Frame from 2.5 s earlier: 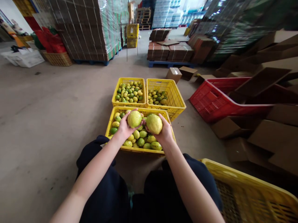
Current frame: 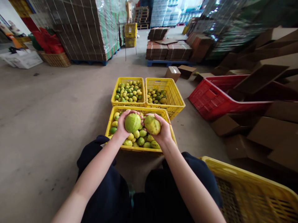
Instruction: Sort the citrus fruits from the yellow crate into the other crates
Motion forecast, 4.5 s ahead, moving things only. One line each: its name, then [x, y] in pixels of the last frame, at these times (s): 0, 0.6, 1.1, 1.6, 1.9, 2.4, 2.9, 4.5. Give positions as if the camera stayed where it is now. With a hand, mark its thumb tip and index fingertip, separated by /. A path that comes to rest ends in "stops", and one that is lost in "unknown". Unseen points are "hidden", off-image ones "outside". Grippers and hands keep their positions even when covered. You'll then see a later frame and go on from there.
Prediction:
round green citrus fruit: [133, 123] [132, 125] [132, 126] [131, 119] [133, 121] [132, 129] [132, 123] [134, 127]
blemished yellow citrus fruit: [152, 125] [153, 128] [153, 128] [150, 123] [154, 124] [156, 130] [153, 124] [135, 115]
left hand: [130, 110]/[134, 112] [130, 111]/[132, 115] [130, 111]/[131, 116] [126, 111]/[131, 109] [130, 111]/[134, 110] [131, 110]/[132, 121] [129, 112]/[133, 113] [131, 111]/[137, 116]
right hand: [153, 115]/[149, 115] [156, 120]/[152, 119] [155, 121]/[151, 119] [155, 115]/[150, 114] [158, 114]/[152, 114] [159, 120]/[152, 122] [156, 114]/[150, 114] [128, 136]/[131, 120]

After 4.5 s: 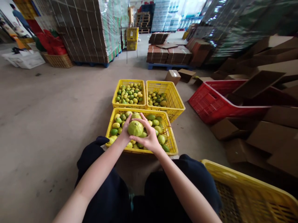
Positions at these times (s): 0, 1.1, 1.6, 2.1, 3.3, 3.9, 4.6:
round green citrus fruit: [136, 129] [146, 124] [146, 128] [151, 126] [154, 118] [151, 119] [151, 119]
blemished yellow citrus fruit: [136, 117] [132, 122] [135, 120] [134, 120] [139, 116] stops
left hand: [132, 113]/[138, 117] [129, 112]/[134, 115] [134, 113]/[138, 114] [132, 109]/[136, 113] [134, 109]/[137, 105] stops
right hand: [129, 137]/[133, 121] [138, 130]/[143, 116] [145, 118]/[144, 121] [152, 116]/[150, 117] [165, 112]/[162, 108] [160, 112]/[159, 110] [159, 113]/[159, 111]

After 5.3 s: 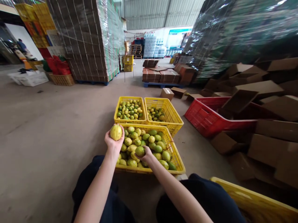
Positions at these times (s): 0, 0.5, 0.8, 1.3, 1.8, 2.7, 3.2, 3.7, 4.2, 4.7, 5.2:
round green citrus fruit: [140, 151] [127, 122] [121, 109] stops
blemished yellow citrus fruit: [116, 133] [112, 132] [114, 132] [137, 163] [172, 109] hidden hidden hidden hidden hidden hidden
large yellow-green citrus fruit: hidden hidden hidden hidden hidden hidden [148, 141] [168, 129] [167, 131] [162, 137] [159, 139]
small green-yellow citrus fruit: hidden hidden hidden hidden hidden hidden hidden [139, 142] [144, 130] [147, 135] [145, 135]
left hand: [112, 130]/[113, 125] [107, 129]/[109, 125] [109, 130]/[111, 125] [139, 153]/[138, 150] [158, 107]/[159, 107] [127, 134]/[127, 134] [138, 134]/[139, 133] [142, 141]/[138, 141] [144, 129]/[142, 132] [151, 141]/[144, 130] [149, 140]/[144, 129]
right hand: [138, 139]/[135, 143] [130, 123]/[131, 122] [144, 143]/[145, 145] [150, 167]/[149, 161] [159, 162]/[156, 157] [152, 154]/[151, 150] [145, 149]/[145, 133] [162, 133]/[166, 125] [161, 134]/[165, 127] [157, 142]/[162, 131] [153, 143]/[159, 132]

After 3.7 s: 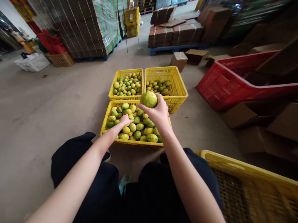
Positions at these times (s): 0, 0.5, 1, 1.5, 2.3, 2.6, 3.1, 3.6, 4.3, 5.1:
large yellow-green citrus fruit: [149, 100] [147, 103] [140, 109] [134, 111] [135, 110] [132, 108] [135, 108] [136, 112] [137, 112] [141, 113]
small green-yellow citrus fruit: [130, 117] [131, 104] [126, 108] [122, 108] [121, 108] [119, 108] [116, 108] [117, 111] [119, 111] [121, 114]
left hand: [133, 116]/[128, 116] [130, 104]/[129, 107] [129, 114]/[124, 103] [126, 113]/[121, 102] [119, 101]/[126, 108] [116, 98]/[123, 102] [113, 98]/[119, 100] [117, 103]/[119, 104] [117, 105]/[122, 104] [119, 110]/[124, 107]
right hand: [139, 104]/[149, 96] [138, 106]/[147, 98] [134, 114]/[141, 102] [129, 115]/[134, 103] [137, 98]/[131, 109] [133, 101]/[129, 105] [138, 99]/[134, 102] [137, 99]/[133, 105] [139, 104]/[134, 104] [144, 106]/[136, 106]

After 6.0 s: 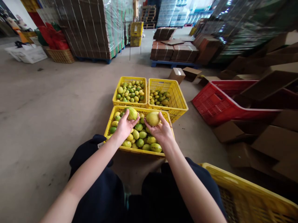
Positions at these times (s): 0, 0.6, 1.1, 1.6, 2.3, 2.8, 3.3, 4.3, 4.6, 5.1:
large yellow-green citrus fruit: [153, 118] [155, 115] [151, 114] [151, 116] [153, 117] [149, 123] [142, 126] [146, 122] stops
small green-yellow citrus fruit: [131, 114] [133, 112] [136, 114] [137, 115] [139, 115] [135, 121] [129, 122] [130, 121] stops
left hand: [129, 109]/[133, 109] [138, 114]/[131, 107] [142, 118]/[135, 108] [145, 121]/[138, 109] [140, 116]/[140, 107] [137, 111]/[138, 111] [125, 114]/[128, 115] [124, 111]/[129, 112] [127, 112]/[129, 112] [129, 111]/[132, 112]
right hand: [158, 113]/[155, 113] [153, 113]/[159, 108] [144, 119]/[154, 106] [143, 120]/[154, 107] [148, 121]/[155, 110] [145, 120]/[145, 117] [145, 116]/[142, 119] [150, 112]/[145, 115] [149, 112]/[146, 115] [151, 114]/[148, 117]

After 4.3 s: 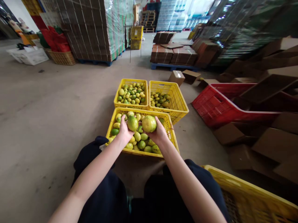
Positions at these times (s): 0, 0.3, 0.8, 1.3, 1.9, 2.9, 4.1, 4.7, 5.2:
large yellow-green citrus fruit: [149, 124] [150, 125] [150, 126] [151, 124] [152, 123] [155, 133] [159, 127] [155, 128] [158, 129]
small green-yellow citrus fruit: [133, 123] [132, 122] [134, 121] [133, 123] [135, 123] [135, 133] [138, 123] [138, 124] [136, 121]
left hand: [127, 113]/[132, 114] [130, 114]/[132, 114] [132, 113]/[134, 114] [131, 115]/[133, 114] [133, 117]/[137, 113] [141, 122]/[140, 132] [134, 114]/[139, 115] [135, 116]/[140, 116] [132, 113]/[138, 116]
right hand: [153, 114]/[148, 118] [152, 114]/[149, 117] [154, 116]/[151, 119] [155, 113]/[151, 116] [154, 114]/[153, 116] [160, 132]/[148, 126] [164, 118]/[161, 119] [160, 120]/[156, 121] [162, 121]/[158, 121]

